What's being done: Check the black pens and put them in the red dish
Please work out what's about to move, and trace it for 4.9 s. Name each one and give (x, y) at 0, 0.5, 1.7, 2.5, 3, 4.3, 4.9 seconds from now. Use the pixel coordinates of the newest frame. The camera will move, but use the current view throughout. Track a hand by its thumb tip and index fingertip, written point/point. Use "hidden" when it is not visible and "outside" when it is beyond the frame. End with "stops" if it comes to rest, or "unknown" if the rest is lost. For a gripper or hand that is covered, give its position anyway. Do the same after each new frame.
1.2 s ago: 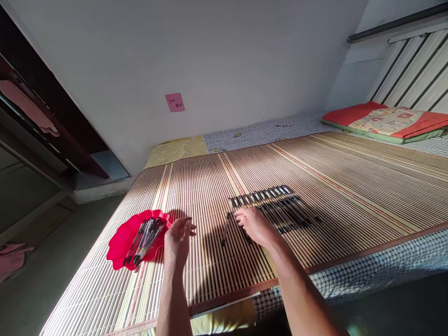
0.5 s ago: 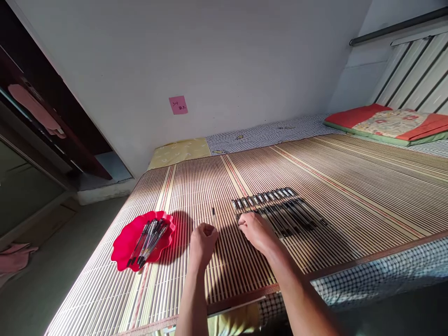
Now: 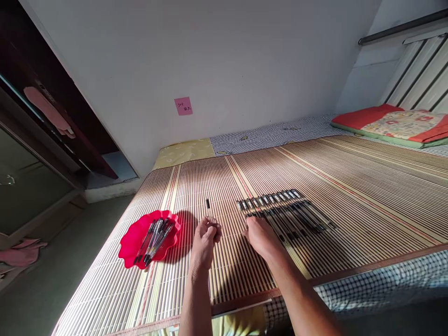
clear pen barrel with black grip: (209, 214) (213, 214) (212, 213) (213, 217) (222, 221) (229, 224) (229, 224)
thin black pen refill: hidden (252, 224) (229, 234) (231, 212) (239, 217) (260, 197) (261, 197)
left hand: (219, 229)/(216, 225) (218, 230)/(217, 226) (216, 231)/(215, 226) (230, 225)/(227, 228) (239, 230)/(234, 236) (230, 224)/(234, 222) (230, 222)/(236, 222)
right hand: (249, 232)/(247, 234) (258, 219)/(254, 224) (235, 235)/(235, 236) (226, 212)/(232, 217) (238, 204)/(236, 209) (281, 183)/(279, 185) (281, 183)/(278, 183)

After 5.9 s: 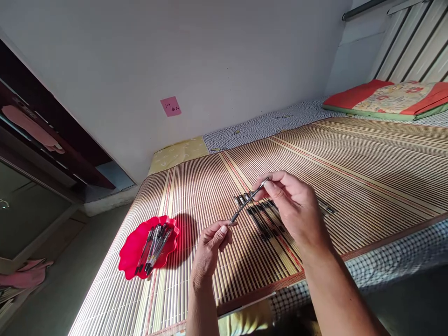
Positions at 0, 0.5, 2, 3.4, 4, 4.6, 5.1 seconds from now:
clear pen barrel with black grip: (227, 227) (228, 228) (236, 233) (229, 225) (208, 223) (208, 221) (218, 222)
clear and black pen cap: hidden hidden hidden hidden (239, 201) (226, 226) (239, 193)
left hand: (228, 224)/(236, 225) (227, 222)/(233, 227) (237, 229)/(238, 235) (234, 223)/(228, 229) (210, 215)/(211, 221) (212, 218)/(213, 217) (222, 220)/(221, 221)
right hand: (263, 180)/(257, 183) (237, 196)/(228, 199) (235, 202)/(229, 207) (240, 193)/(234, 200) (242, 214)/(233, 210) (228, 231)/(223, 227) (234, 191)/(238, 194)

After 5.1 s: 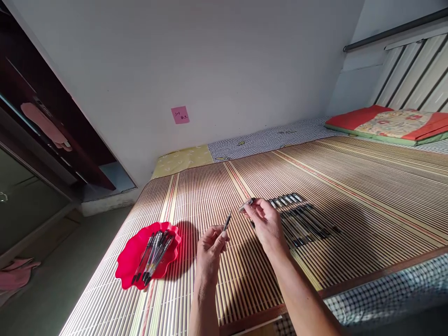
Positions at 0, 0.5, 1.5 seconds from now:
clear pen barrel with black grip: (223, 232) (229, 231) (148, 250)
clear and black pen cap: (247, 204) (238, 213) hidden
left hand: (229, 231)/(227, 232) (233, 232)/(230, 233) (151, 251)/(151, 256)
right hand: (243, 203)/(245, 206) (233, 211)/(237, 215) (233, 223)/(235, 225)

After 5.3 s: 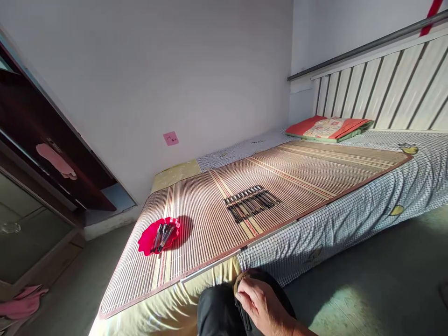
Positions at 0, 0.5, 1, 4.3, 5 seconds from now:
right hand: (242, 292)/(243, 302) (247, 288)/(249, 300) (222, 327)/(220, 325) (222, 280)/(230, 280) (201, 207)/(206, 209)

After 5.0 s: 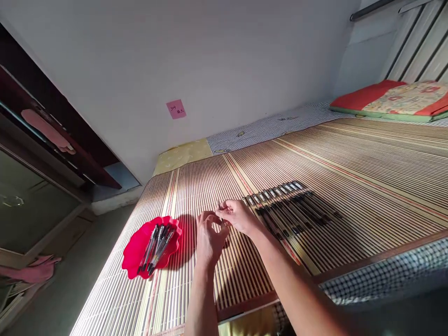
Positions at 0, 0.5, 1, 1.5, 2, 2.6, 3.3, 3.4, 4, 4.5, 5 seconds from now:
clear pen barrel with black grip: (221, 224) (226, 229) (225, 221) (227, 222) (226, 221) (225, 218) (229, 218) (230, 219) (231, 219) (234, 223) (235, 224)
thin black pen refill: (223, 213) (239, 196) (253, 179) (246, 182) (244, 182) (226, 191) hidden hidden hidden hidden hidden
left hand: (221, 224)/(221, 227) (222, 240)/(222, 242) (222, 236)/(223, 235) (223, 234)/(225, 233) (222, 233)/(224, 231) (225, 226)/(226, 228) (232, 227)/(231, 229) (232, 228)/(232, 230) (235, 228)/(232, 230) (243, 232)/(237, 235) (243, 237)/(235, 237)
right hand: (212, 212)/(219, 214) (237, 187)/(238, 193) (250, 175)/(251, 175) (245, 176)/(246, 176) (243, 177)/(243, 178) (224, 193)/(227, 192) (229, 194)/(224, 196) (229, 194)/(224, 196) (231, 188)/(230, 197) (225, 195)/(232, 200) (229, 191)/(230, 200)

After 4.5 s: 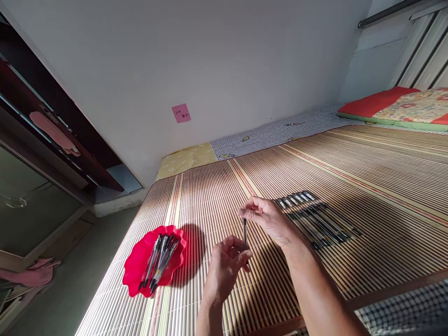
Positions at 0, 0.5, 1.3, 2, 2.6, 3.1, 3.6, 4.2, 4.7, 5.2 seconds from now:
clear pen barrel with black grip: (245, 240) (246, 240) (247, 242) (244, 241) (225, 232) (228, 231) (230, 232) (237, 236) (239, 234) (235, 232)
clear and black pen cap: hidden hidden hidden hidden (255, 207) (246, 223) (237, 229) (250, 197) (246, 203) (239, 210)
left hand: (255, 251)/(247, 252) (256, 256)/(246, 255) (254, 253)/(246, 256) (253, 251)/(246, 255) (232, 237)/(225, 244) (235, 239)/(228, 245) (237, 241)/(230, 247) (243, 244)/(236, 251) (244, 246)/(239, 251) (238, 241)/(239, 245)
right hand: (237, 209)/(242, 214) (241, 205)/(240, 213) (241, 210)/(239, 217) (238, 210)/(238, 218) (259, 215)/(252, 217) (249, 226)/(246, 226) (239, 230)/(239, 234) (252, 195)/(248, 189) (248, 199)/(240, 195) (239, 206)/(232, 206)

